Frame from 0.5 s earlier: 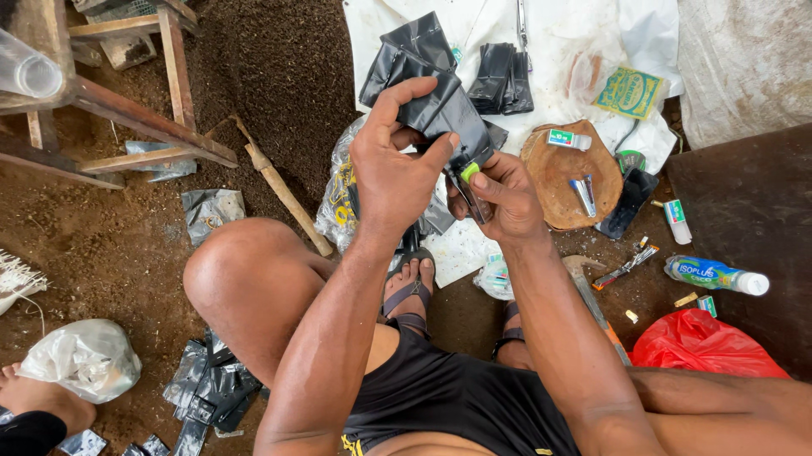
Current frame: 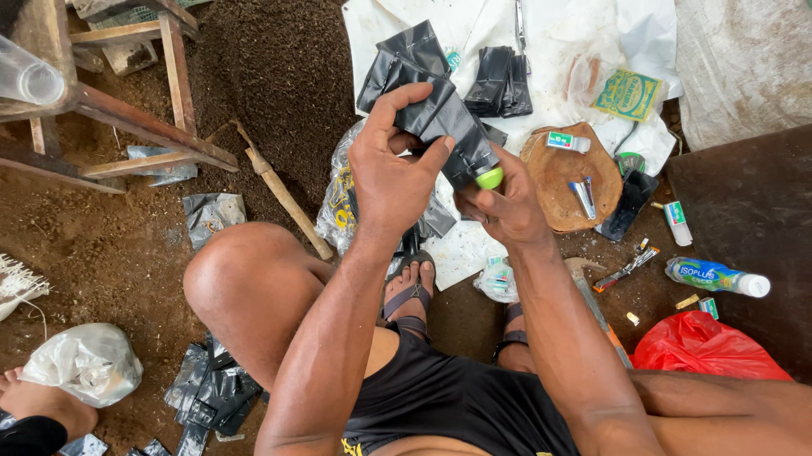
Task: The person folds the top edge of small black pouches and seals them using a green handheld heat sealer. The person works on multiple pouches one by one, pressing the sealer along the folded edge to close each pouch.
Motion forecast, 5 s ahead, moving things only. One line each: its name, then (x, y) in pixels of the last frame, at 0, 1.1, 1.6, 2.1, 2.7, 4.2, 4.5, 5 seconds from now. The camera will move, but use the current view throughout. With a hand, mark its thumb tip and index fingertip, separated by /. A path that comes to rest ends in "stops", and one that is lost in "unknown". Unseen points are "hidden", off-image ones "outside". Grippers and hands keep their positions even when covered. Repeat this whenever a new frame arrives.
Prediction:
bunch of black plastic pouches: (434, 108) (444, 123) (423, 103) (422, 99) (426, 105) (426, 108) (429, 104) (432, 103)
green and metal handheld sealer: (487, 180) (527, 181) (522, 155) (478, 177) (476, 175) (492, 168) (475, 181) (467, 181)
left hand: (448, 141)/(426, 89) (415, 122)/(441, 103) (440, 128)/(417, 84) (441, 130)/(413, 80) (447, 135)/(425, 88) (447, 140)/(426, 89) (446, 134)/(422, 85) (451, 135)/(430, 86)
right hand: (485, 194)/(457, 154) (483, 159)/(493, 167) (487, 167)/(483, 147) (490, 168)/(465, 160) (485, 168)/(467, 156) (506, 164)/(481, 149) (489, 171)/(462, 158) (477, 173)/(458, 161)

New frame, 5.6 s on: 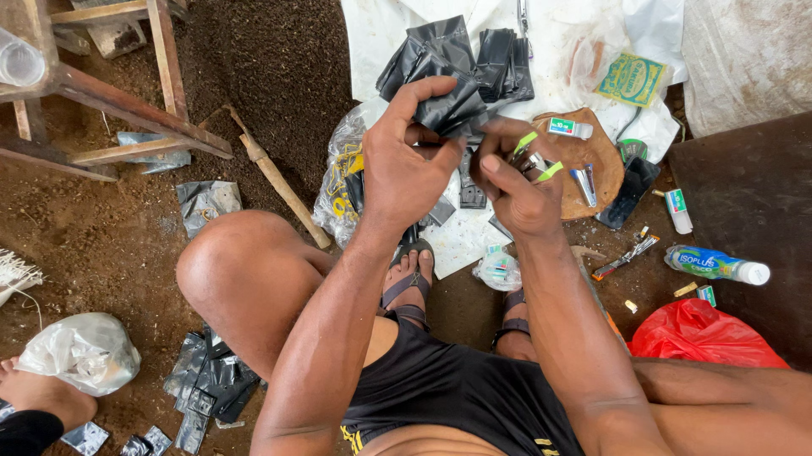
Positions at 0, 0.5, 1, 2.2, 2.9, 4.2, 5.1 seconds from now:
bunch of black plastic pouches: (444, 99) (436, 108) (450, 107) (429, 90) (426, 93) (433, 91) (438, 97)
green and metal handheld sealer: (534, 158) (520, 155) (547, 137) (477, 161) (490, 158) (463, 170) (509, 144)
left hand: (457, 138)/(448, 87) (400, 99)/(383, 43) (454, 120)/(441, 82) (448, 122)/(427, 68) (447, 125)/(427, 68) (449, 121)/(429, 69) (418, 100)/(401, 49)
right hand: (489, 165)/(488, 134) (474, 151)/(480, 153) (505, 137)/(512, 145) (486, 158)/(466, 144) (499, 149)/(477, 139) (470, 165)/(455, 151) (453, 160)/(480, 145)

